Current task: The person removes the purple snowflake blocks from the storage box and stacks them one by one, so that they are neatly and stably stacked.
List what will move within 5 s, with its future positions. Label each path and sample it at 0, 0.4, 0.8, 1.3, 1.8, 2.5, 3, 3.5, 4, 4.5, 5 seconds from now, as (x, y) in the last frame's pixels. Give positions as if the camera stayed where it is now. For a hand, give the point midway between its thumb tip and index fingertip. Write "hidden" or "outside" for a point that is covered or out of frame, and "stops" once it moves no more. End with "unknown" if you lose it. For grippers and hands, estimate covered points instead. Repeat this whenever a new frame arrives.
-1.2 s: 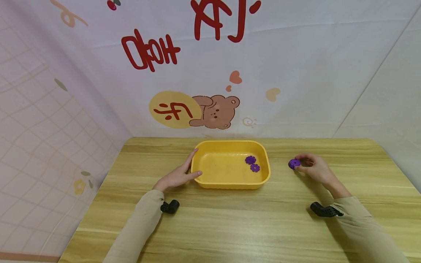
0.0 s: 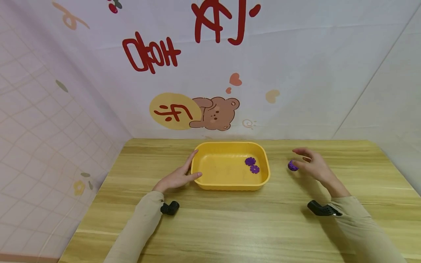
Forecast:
purple snowflake block: (250, 161) (250, 161) (250, 161) (250, 161) hidden hidden hidden (240, 162) (235, 166) (232, 166) (232, 158)
right hand: (294, 157) (283, 153) (269, 150) (253, 153) (242, 154) (242, 154) (241, 157) (239, 161) (235, 167) (232, 168) (233, 161)

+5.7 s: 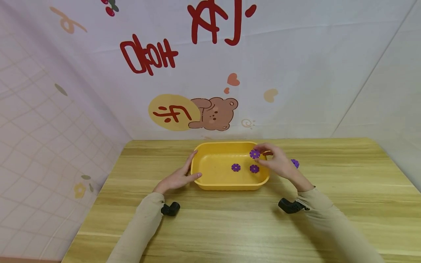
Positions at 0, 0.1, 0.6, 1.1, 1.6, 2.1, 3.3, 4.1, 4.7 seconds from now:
purple snowflake block: (255, 153) (260, 153) (287, 153) (294, 159) (295, 161) stops
right hand: (255, 155) (261, 155) (288, 154) (297, 160) (296, 163) (296, 163) (294, 157) (268, 155) (246, 160)

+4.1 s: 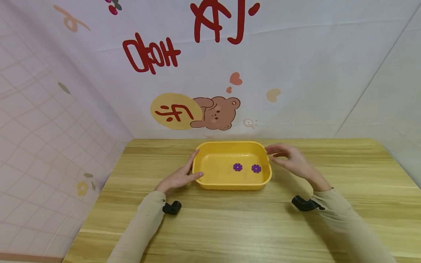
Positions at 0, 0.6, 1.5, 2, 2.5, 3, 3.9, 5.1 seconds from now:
purple snowflake block: (237, 167) (237, 167) (237, 167) (232, 168) (231, 169) (231, 169) (227, 165) (247, 157)
right hand: (270, 155) (247, 160) (237, 165) (233, 168) (232, 169) (232, 170) (229, 167) (248, 159)

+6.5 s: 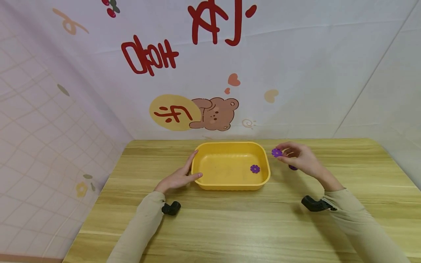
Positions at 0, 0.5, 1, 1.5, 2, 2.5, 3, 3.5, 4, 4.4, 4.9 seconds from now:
purple snowflake block: (277, 153) (286, 154) (293, 157) (296, 162) stops
right hand: (280, 154) (289, 157) (296, 158) (298, 162) (298, 162) (297, 163) (297, 157) (287, 154) (273, 152) (259, 154) (248, 156)

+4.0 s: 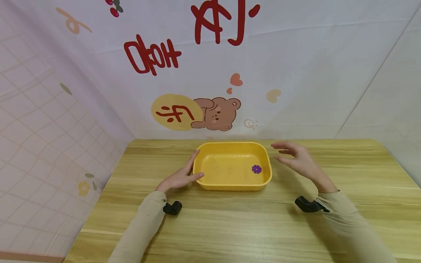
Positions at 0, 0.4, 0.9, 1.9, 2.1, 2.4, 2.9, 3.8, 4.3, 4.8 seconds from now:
purple snowflake block: (257, 169) (257, 169) (257, 169) hidden hidden hidden (249, 175) (236, 175) (231, 174) (230, 174)
right hand: (275, 152) (260, 154) (250, 156) (243, 160) (243, 160) (242, 162) (242, 167) (236, 176) (232, 176) (230, 177)

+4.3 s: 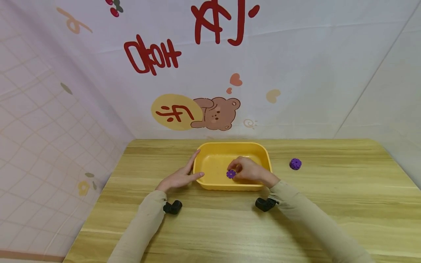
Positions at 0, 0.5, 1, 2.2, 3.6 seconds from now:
purple snowflake block: (231, 174) (230, 174) (229, 167) (256, 160) (297, 160)
right hand: (231, 176) (230, 176) (230, 170) (257, 161) (299, 162)

